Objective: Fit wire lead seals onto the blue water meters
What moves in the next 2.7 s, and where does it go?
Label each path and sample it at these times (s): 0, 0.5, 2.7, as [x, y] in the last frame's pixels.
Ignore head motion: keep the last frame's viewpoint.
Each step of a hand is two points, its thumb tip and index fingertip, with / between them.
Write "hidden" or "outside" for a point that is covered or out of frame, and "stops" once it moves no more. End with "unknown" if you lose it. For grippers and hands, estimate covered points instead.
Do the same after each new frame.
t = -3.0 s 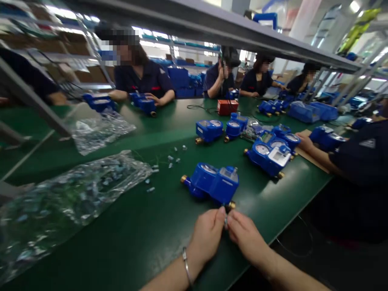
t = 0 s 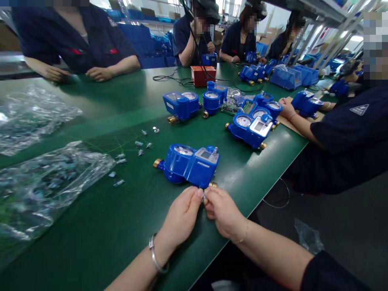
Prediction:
small pale blue seal with green wire: [203, 196] [199, 195] [176, 204]
right hand: [206, 192]/[207, 204] [202, 197]/[201, 202] [232, 159]/[215, 153]

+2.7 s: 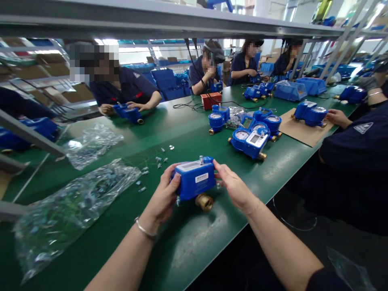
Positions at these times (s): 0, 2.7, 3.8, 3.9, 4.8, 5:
blue water meter: [249, 142] [249, 142] [241, 144] [237, 147] [204, 190] [202, 191]
right hand: [222, 167]/[211, 162] [194, 218]/[189, 199] [252, 140]/[248, 139] [248, 144]/[246, 143] [225, 171]/[213, 173] [222, 172]/[210, 173]

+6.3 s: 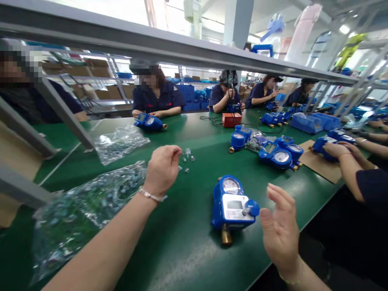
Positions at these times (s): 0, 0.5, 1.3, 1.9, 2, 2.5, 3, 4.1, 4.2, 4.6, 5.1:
small pale blue seal with green wire: [188, 152] [306, 208] hidden hidden hidden hidden hidden [261, 230] [258, 230] [251, 234] [250, 236]
left hand: [184, 158]/[185, 157] [233, 212]/[241, 209] [224, 222]/[225, 218] [226, 222]/[231, 219] [226, 223]/[232, 220] [226, 224]/[232, 221] [223, 222]/[225, 228] [235, 239]/[241, 232] [237, 242]/[239, 232] [236, 239]/[233, 229] [235, 240]/[232, 231]
right hand: [264, 214]/[269, 193] [300, 214]/[295, 200] [263, 231]/[258, 227] [249, 222]/[247, 225] [249, 222]/[246, 225] [246, 218]/[245, 225] [239, 224]/[236, 225] [265, 232]/[261, 220] [261, 233]/[259, 222] [255, 241]/[254, 229] [252, 249]/[254, 235]

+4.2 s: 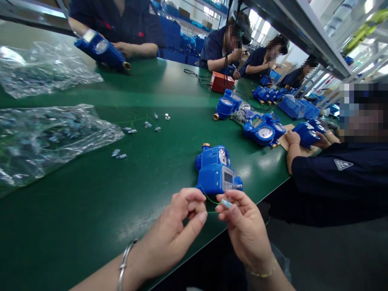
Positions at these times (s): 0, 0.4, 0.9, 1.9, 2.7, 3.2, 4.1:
blue water meter: [215, 171] [215, 171] [215, 171] [215, 171] [215, 171] [215, 171] [208, 163]
small pale blue seal with green wire: [226, 204] [218, 207] [216, 210] [211, 211] [199, 213] [195, 214] [207, 218]
left hand: [200, 214]/[204, 204] [199, 212]/[198, 202] [198, 213]/[196, 204] [202, 217]/[201, 212] [200, 213]/[203, 213] [193, 215]/[200, 216] [204, 219]/[210, 217]
right hand: [229, 207]/[229, 195] [222, 216]/[222, 203] [216, 222]/[221, 208] [213, 222]/[216, 216] [202, 222]/[202, 207] [199, 218]/[192, 230] [234, 177]/[234, 161]

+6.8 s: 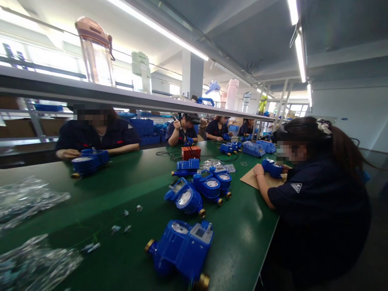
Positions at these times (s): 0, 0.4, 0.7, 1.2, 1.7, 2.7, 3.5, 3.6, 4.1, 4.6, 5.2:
blue water meter: [181, 251] [181, 251] [181, 251] [181, 251] [181, 251] [181, 251] [174, 281] outside outside stops

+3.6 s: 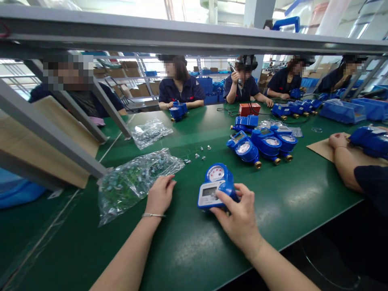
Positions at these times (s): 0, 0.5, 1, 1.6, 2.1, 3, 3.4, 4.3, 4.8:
blue water meter: [216, 188] [208, 187] stops
small pale blue seal with green wire: hidden [199, 221] [250, 219] hidden hidden [229, 214] [238, 221] stops
left hand: [177, 183]/[176, 179] [196, 221]/[199, 218] [213, 227]/[208, 218] [216, 217]/[222, 214] [213, 215]/[221, 214] [209, 254]/[212, 269] [214, 229]/[219, 235] [224, 228]/[224, 236] [222, 229]/[224, 236]
right hand: [219, 209]/[219, 194] [217, 202]/[206, 204] [257, 196]/[251, 197] [225, 199]/[225, 197] [216, 202]/[218, 200] [236, 221]/[232, 214] [236, 229]/[236, 215] [240, 222]/[237, 212] [239, 224]/[236, 213]

